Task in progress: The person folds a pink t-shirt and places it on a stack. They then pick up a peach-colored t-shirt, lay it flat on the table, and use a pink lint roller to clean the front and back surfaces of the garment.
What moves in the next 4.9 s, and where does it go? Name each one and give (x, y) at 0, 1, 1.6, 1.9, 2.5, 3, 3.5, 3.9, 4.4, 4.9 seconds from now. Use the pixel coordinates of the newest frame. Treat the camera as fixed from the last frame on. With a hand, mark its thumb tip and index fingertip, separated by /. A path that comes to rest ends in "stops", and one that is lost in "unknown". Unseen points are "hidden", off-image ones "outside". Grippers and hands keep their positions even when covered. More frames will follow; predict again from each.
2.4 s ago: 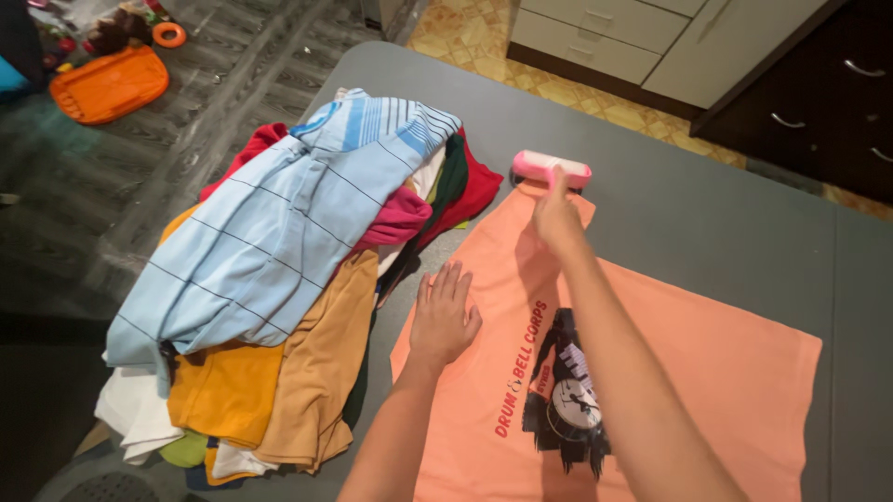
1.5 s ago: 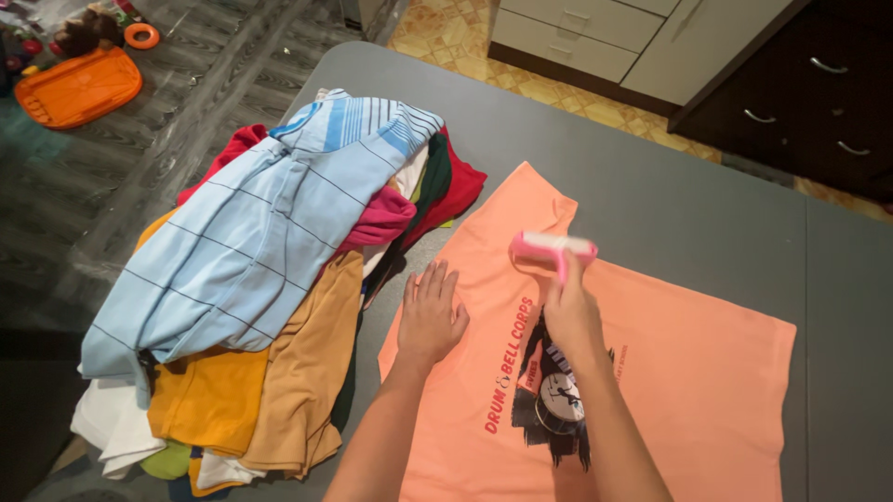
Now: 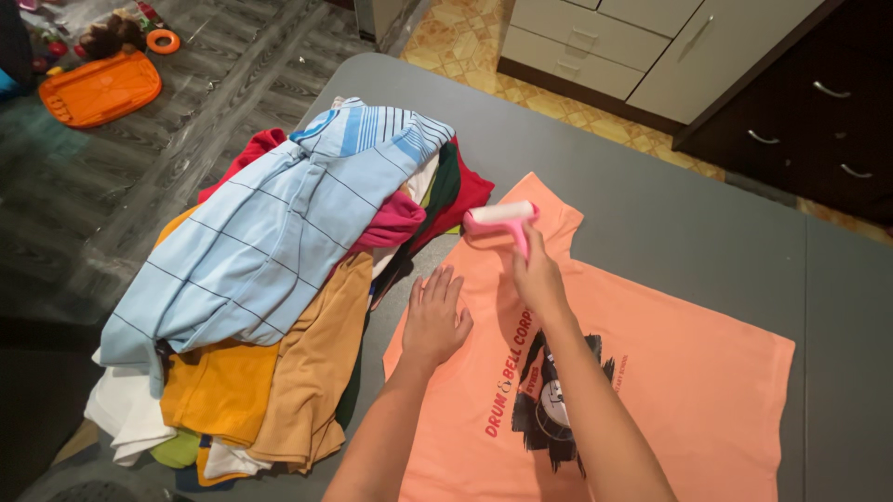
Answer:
pink lint roller: (504, 219) (561, 369) (607, 299) (605, 365) (596, 423) (623, 298) (584, 470) (595, 425) (573, 421) (599, 441)
left hand: (465, 311)/(457, 277) (466, 310)/(457, 275) (522, 383)/(507, 335) (519, 381)/(508, 334) (528, 328)/(521, 286) (532, 436)/(526, 380) (496, 437)/(490, 382) (498, 436)/(493, 386) (492, 439)/(488, 392) (491, 429)/(487, 390)
right hand: (517, 250)/(527, 223) (584, 404)/(590, 369) (614, 307)/(623, 288) (613, 399)/(625, 369) (607, 456)/(624, 418) (621, 317)/(636, 291) outside/(613, 465) (602, 463)/(616, 427) (587, 445)/(599, 409) (612, 491)/(626, 438)

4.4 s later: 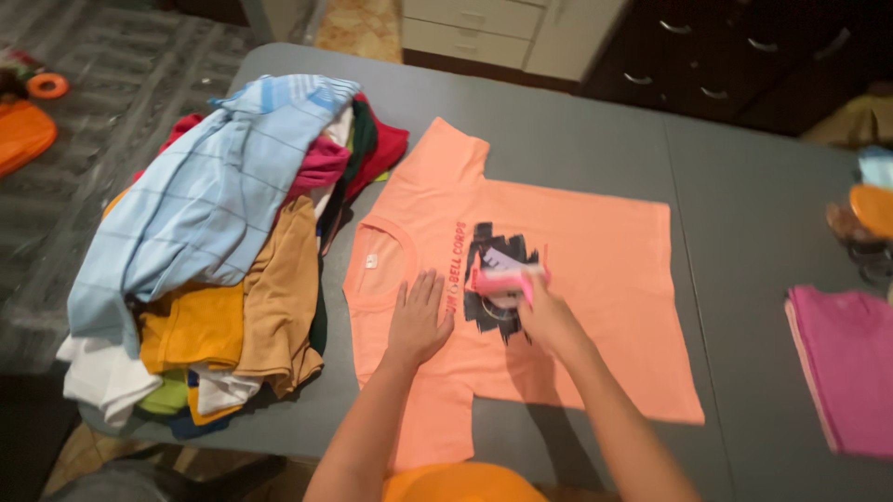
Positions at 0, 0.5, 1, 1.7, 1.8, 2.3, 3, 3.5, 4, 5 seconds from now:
pink lint roller: (509, 282) (532, 291) (484, 321) (531, 351) (515, 344) (647, 344) (546, 337) (622, 409) (576, 394) (539, 365)
left hand: (449, 311)/(438, 276) (447, 304)/(437, 274) (435, 366)/(417, 340) (440, 376)/(422, 355) (451, 376)/(437, 355) (621, 422)/(621, 418) (514, 414)/(513, 397) (483, 355)/(469, 336) (425, 357)/(417, 328) (410, 362)/(403, 331)
right hand: (523, 295)/(527, 267) (548, 325)/(551, 283) (514, 331)/(498, 305) (546, 340)/(530, 319) (537, 344)/(524, 316) (687, 364)/(677, 340) (578, 348)/(569, 317) (656, 404)/(630, 379) (600, 393)/(577, 368) (561, 360)/(540, 341)

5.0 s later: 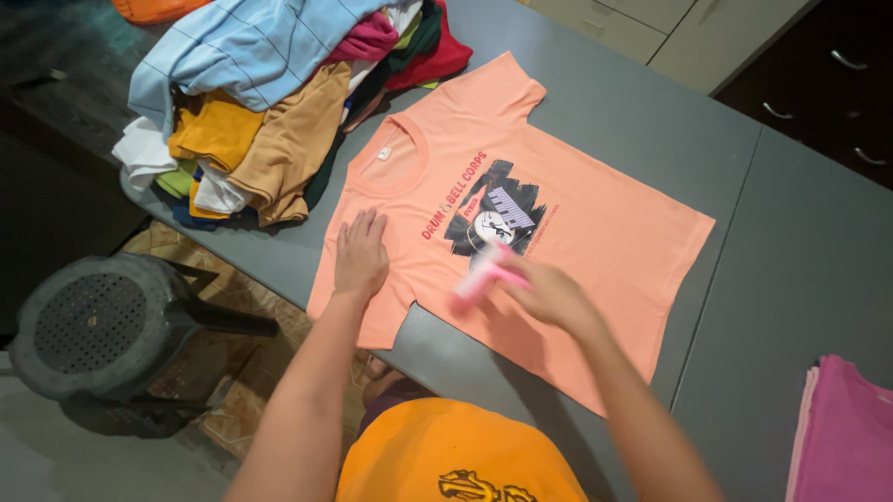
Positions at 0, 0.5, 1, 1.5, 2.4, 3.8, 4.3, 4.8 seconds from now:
pink lint roller: (481, 278) (529, 320) (484, 276) (572, 335) (648, 289) (671, 283) (636, 417) (655, 354)
left hand: (378, 244)/(382, 215) (382, 236)/(375, 209) (389, 234)/(378, 210) (524, 295)/(530, 269) (569, 363)/(567, 311) (568, 361)/(567, 313) (564, 360)/(567, 313) (562, 350)/(564, 303)
right hand: (503, 280)/(493, 258) (537, 303)/(538, 296) (508, 284)/(498, 256) (597, 356)/(591, 326) (635, 319)/(656, 288) (664, 307)/(684, 273) (629, 455)/(646, 420) (637, 389)/(660, 362)

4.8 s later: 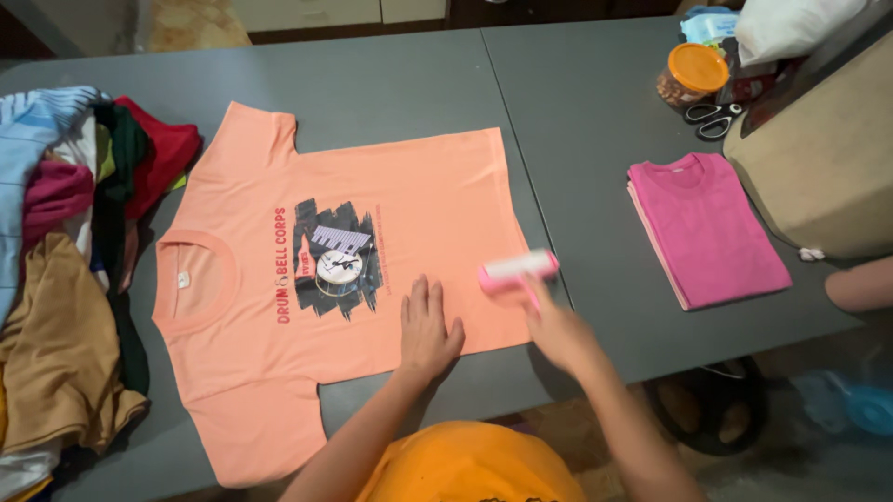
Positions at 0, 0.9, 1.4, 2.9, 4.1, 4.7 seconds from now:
pink lint roller: (520, 272) (398, 190) (406, 226) (410, 304) (390, 161) (390, 175)
left hand: (458, 322)/(433, 284) (382, 297)/(358, 263) (367, 291)/(347, 260) (341, 299)/(310, 271) (380, 240)/(351, 213) (375, 239)/(345, 211)
right hand: (527, 309)/(529, 274) (407, 216)/(408, 181) (421, 245)/(423, 212) (438, 324)/(430, 297) (398, 179)/(402, 150) (403, 193)/(412, 163)

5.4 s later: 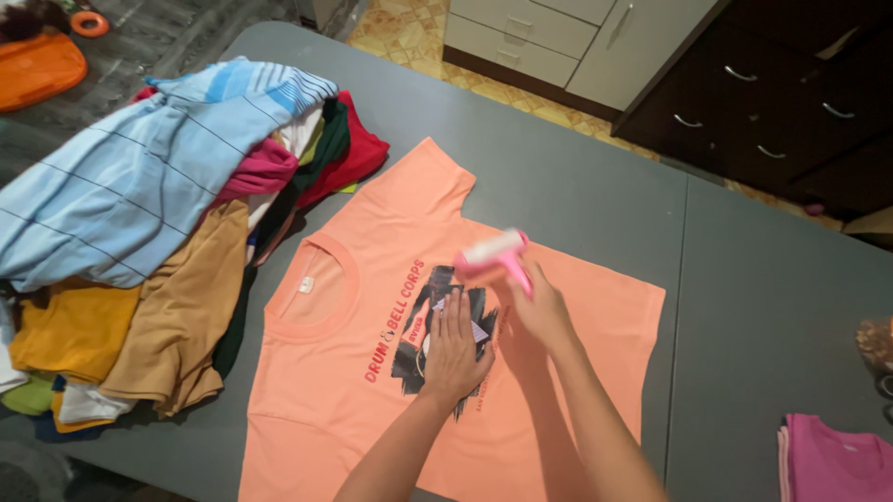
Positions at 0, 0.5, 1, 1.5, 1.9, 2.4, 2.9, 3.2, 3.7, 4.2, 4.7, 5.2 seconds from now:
pink lint roller: (495, 257) (526, 298) (488, 238) (570, 324) (543, 260) (643, 368) (646, 314) (651, 337) (656, 358) (669, 274) (688, 311) (661, 365)
left hand: (490, 344)/(460, 295) (488, 341)/(461, 292) (487, 344)/(461, 296) (520, 341)/(492, 293) (521, 339)/(493, 293) (580, 399)/(570, 344) (579, 400)/(571, 346) (580, 401)/(571, 347) (581, 400)/(573, 347) (581, 400)/(573, 349) (582, 402)/(574, 350) (603, 302)/(606, 283)
right hand: (514, 279)/(523, 263) (551, 320)/(552, 302) (506, 243)/(509, 232) (599, 342)/(598, 314) (564, 273)/(564, 248) (649, 397)/(658, 368) (638, 345)/(655, 317) (646, 367)/(654, 338) (657, 386)/(669, 359) (662, 298)/(684, 274) (682, 351)/(707, 331) (651, 414)/(673, 386)

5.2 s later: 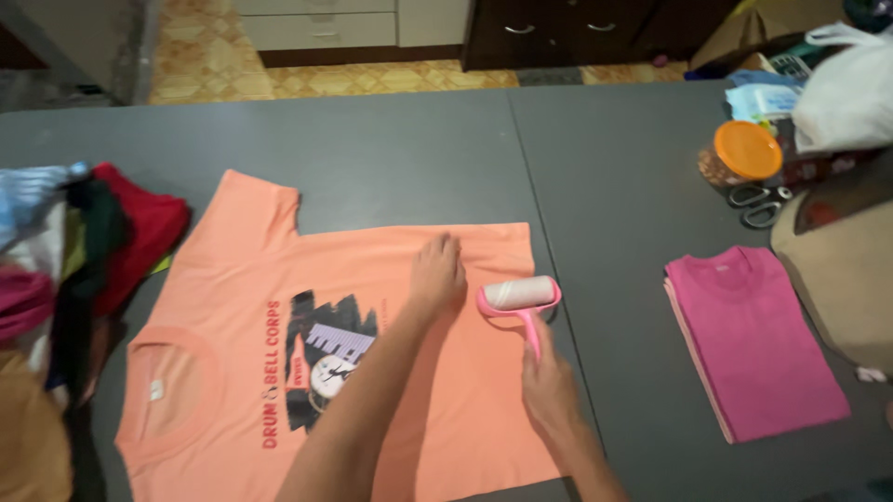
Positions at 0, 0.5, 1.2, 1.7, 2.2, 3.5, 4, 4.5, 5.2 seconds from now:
pink lint roller: (520, 298) (522, 297) (509, 193) (457, 239) (456, 246) (493, 251) (312, 260) (440, 249) (503, 243)
left hand: (458, 260)/(455, 241) (494, 228)/(496, 220) (438, 336)/(415, 300) (431, 341)/(407, 301) (430, 340)/(405, 302) (429, 339)/(393, 299) (423, 351)/(414, 329) (416, 346)/(414, 338) (419, 341)/(419, 333)
right hand: (527, 348)/(538, 312) (526, 350)/(538, 315) (513, 221)/(523, 191) (468, 270)/(474, 238) (470, 278)/(476, 242) (517, 243)/(518, 226) (344, 251)/(344, 240) (446, 242)/(446, 222) (520, 235)/(517, 219)

